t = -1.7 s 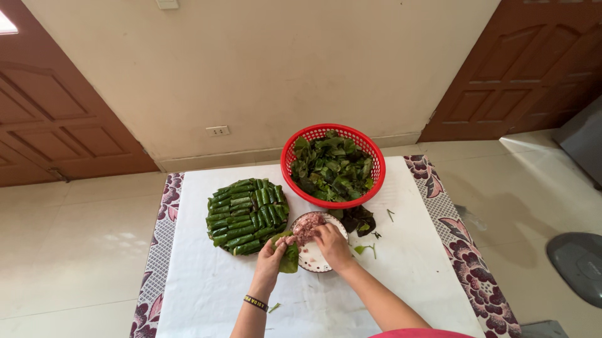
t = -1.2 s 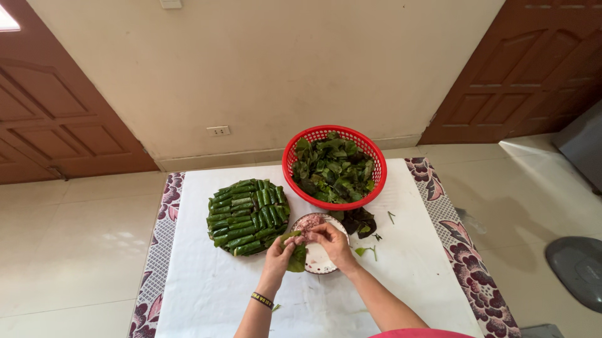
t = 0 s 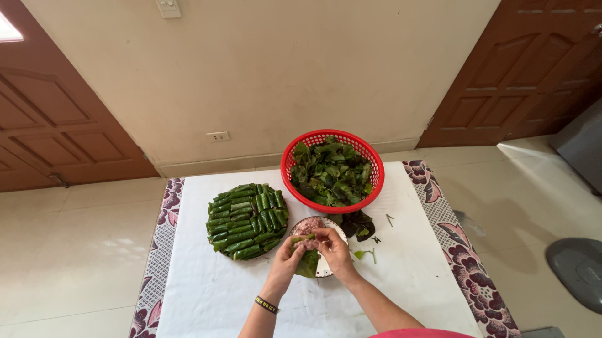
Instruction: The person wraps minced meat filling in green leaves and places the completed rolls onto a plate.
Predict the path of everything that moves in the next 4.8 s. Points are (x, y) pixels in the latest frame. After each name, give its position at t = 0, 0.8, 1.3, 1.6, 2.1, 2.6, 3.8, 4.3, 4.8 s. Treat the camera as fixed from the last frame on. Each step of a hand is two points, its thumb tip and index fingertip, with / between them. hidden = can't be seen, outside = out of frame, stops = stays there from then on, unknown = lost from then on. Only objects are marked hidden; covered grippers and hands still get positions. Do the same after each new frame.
green leaf wrapper: (307, 259) (313, 240) (311, 236) (314, 235) (316, 240) (314, 244) (305, 243) (294, 243) (258, 188)
left hand: (303, 246)/(307, 240) (314, 251)/(312, 237) (309, 242)/(309, 239) (312, 243)/(312, 240) (315, 247)/(301, 228) (314, 247)/(313, 237) (309, 244)/(305, 240) (293, 245)/(290, 241) (262, 191)/(259, 188)
right hand: (314, 242)/(313, 235) (317, 242)/(316, 241) (318, 241)/(317, 241) (318, 241)/(315, 239) (321, 243)/(320, 240) (321, 249)/(321, 245) (317, 240)/(316, 241) (300, 243)/(300, 241) (314, 243)/(311, 238)

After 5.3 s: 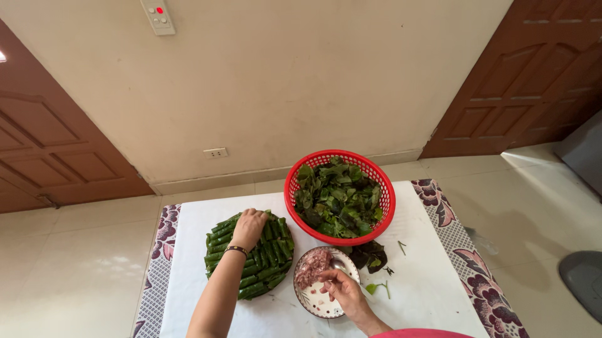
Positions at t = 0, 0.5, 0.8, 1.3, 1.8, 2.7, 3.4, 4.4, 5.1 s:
green leaf wrapper: hidden hidden hidden hidden hidden (351, 228) (334, 222) (344, 271) (340, 270)
broad green leaf: hidden hidden hidden hidden hidden hidden (364, 216) (351, 211) (351, 211)
left hand: (259, 220)/(263, 216) (264, 222)/(274, 212) (267, 221)/(269, 220) (269, 221)/(271, 216) (305, 232)/(303, 215) (342, 225)/(341, 223) (323, 221)/(325, 219) (325, 251)/(336, 252) (331, 260)/(336, 257)
right hand: (327, 283)/(321, 277) (330, 280)/(324, 275) (329, 280)/(324, 274) (340, 251)/(335, 246) (338, 175)/(334, 170) (368, 228)/(367, 212) (373, 214)/(381, 195) (361, 275)/(342, 259) (346, 265)/(345, 266)

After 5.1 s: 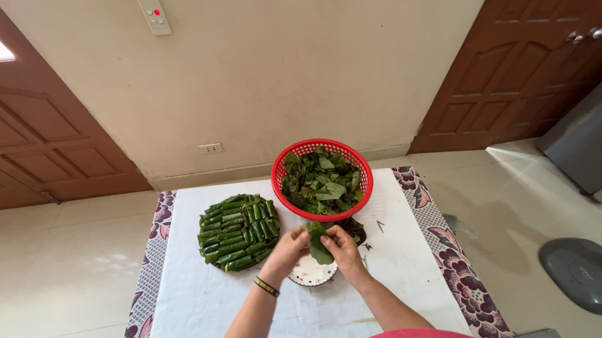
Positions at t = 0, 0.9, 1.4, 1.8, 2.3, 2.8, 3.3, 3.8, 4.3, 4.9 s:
green leaf wrapper: (318, 242) (276, 260) (292, 278) (293, 278) (302, 269) (297, 258) (281, 261) (277, 260) (281, 261) (304, 270)
metal spoon: hidden (323, 244) (321, 236) (322, 246) (324, 258) (328, 249) (319, 243) (337, 253) stops
portion of pink minced meat: hidden hidden hidden hidden hidden (320, 269) (320, 269) (308, 264) (309, 270) (300, 252)
left hand: (310, 233)/(315, 231) (272, 255)/(273, 254) (287, 273)/(289, 271) (289, 274)/(290, 271) (297, 265)/(300, 262) (292, 254)/(294, 251) (276, 257)/(277, 255) (272, 257)/(274, 255) (278, 257)/(278, 254) (299, 262)/(304, 254)
right hand: (324, 238)/(323, 240) (328, 252)/(326, 238) (332, 247)/(328, 233) (338, 262)/(328, 243) (340, 270)/(329, 256) (342, 262)/(336, 251) (325, 259)/(324, 246) (308, 265)/(306, 260) (309, 275)/(305, 270) (306, 260)/(300, 245)

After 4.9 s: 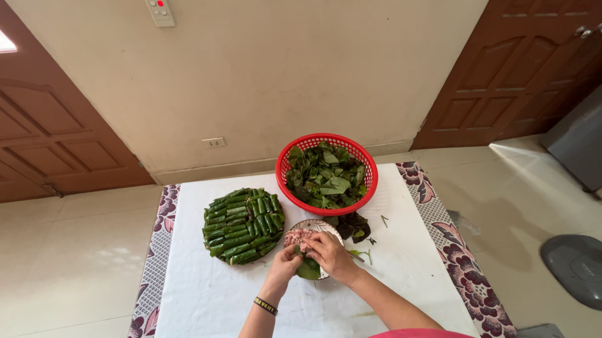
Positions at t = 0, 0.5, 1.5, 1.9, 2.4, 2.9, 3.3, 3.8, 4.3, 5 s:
green leaf wrapper: (308, 265) (308, 267) (310, 268) (308, 269) (303, 265) (310, 266) (315, 264) (311, 255) (311, 245) (324, 246)
left hand: (303, 257)/(308, 249) (306, 251)/(308, 247) (309, 254)/(308, 244) (305, 252)/(307, 246) (296, 253)/(297, 244) (302, 252)/(304, 244) (306, 251)/(309, 245) (301, 245)/(308, 241) (312, 250)/(312, 246) (321, 251)/(318, 254)
right hand: (310, 254)/(304, 240) (313, 253)/(309, 244) (318, 252)/(317, 245) (314, 256)/(313, 249) (313, 244)/(310, 236) (309, 253)/(307, 244) (316, 250)/(313, 243) (318, 261)/(309, 246) (319, 250)/(317, 247) (327, 252)/(324, 251)

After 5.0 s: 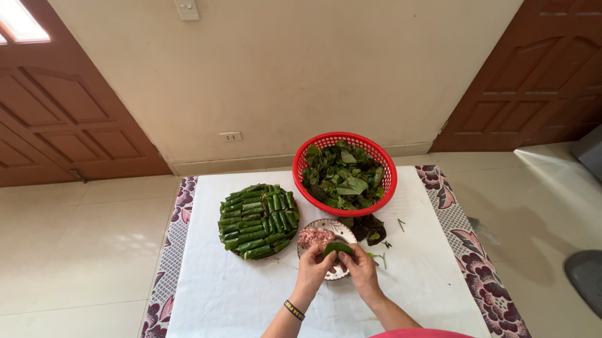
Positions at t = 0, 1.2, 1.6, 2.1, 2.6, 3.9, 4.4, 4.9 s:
green leaf wrapper: (338, 248) (315, 249) (272, 199) (271, 188) hidden hidden hidden hidden
broad green leaf: (352, 186) (352, 186) (352, 186) (352, 186) (352, 186) (352, 186) (354, 179) (342, 202)
left hand: (335, 253)/(331, 256) (314, 254)/(315, 248) (276, 203)/(275, 199) (269, 190)/(268, 187) (266, 190)/(268, 188) (288, 198)/(274, 181) (285, 190)/(275, 174) (339, 204)/(337, 192)
right hand: (341, 254)/(338, 254) (320, 251)/(320, 248) (323, 241)/(317, 233) (332, 248)/(326, 244) (331, 250)/(325, 245) (353, 206)/(349, 199) (351, 183)/(349, 173) (358, 198)/(356, 196)

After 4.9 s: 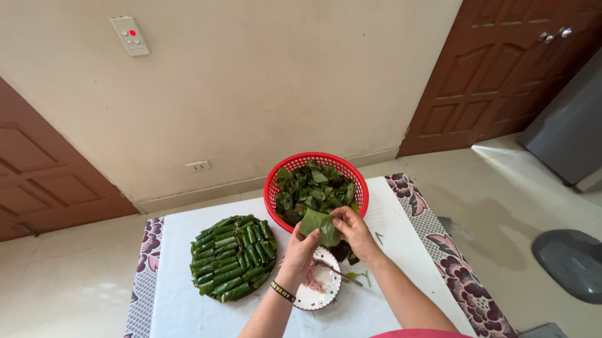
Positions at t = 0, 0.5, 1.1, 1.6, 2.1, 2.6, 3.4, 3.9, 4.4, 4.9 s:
broad green leaf: (320, 227) (322, 259) (322, 284) (321, 294) (308, 293) (281, 304) (285, 302) (284, 302) (284, 299) (304, 304)
metal spoon: (339, 273) (339, 273) (339, 273) (339, 273) (339, 273) (329, 271) (317, 290) (331, 272) (333, 279) hidden
portion of pink minced meat: hidden hidden hidden hidden hidden (316, 288) (316, 294) (320, 293) (312, 292) (300, 287)
left hand: (317, 230)/(314, 217) (312, 255)/(314, 252) (307, 265)/(315, 268) (319, 285)/(320, 278) (310, 290)/(313, 285) (278, 300)/(284, 294) (283, 301)/(288, 292) (282, 299)/(288, 292) (284, 296)/(285, 286) (304, 299)/(305, 286)
right hand: (336, 221)/(333, 218) (339, 251)/(335, 236) (341, 282)/(326, 271) (329, 291)/(321, 281) (314, 291)/(317, 288) (341, 279)/(333, 264) (334, 300)/(323, 288) (342, 284)/(333, 272) (309, 299)/(308, 292) (303, 289)/(300, 284)

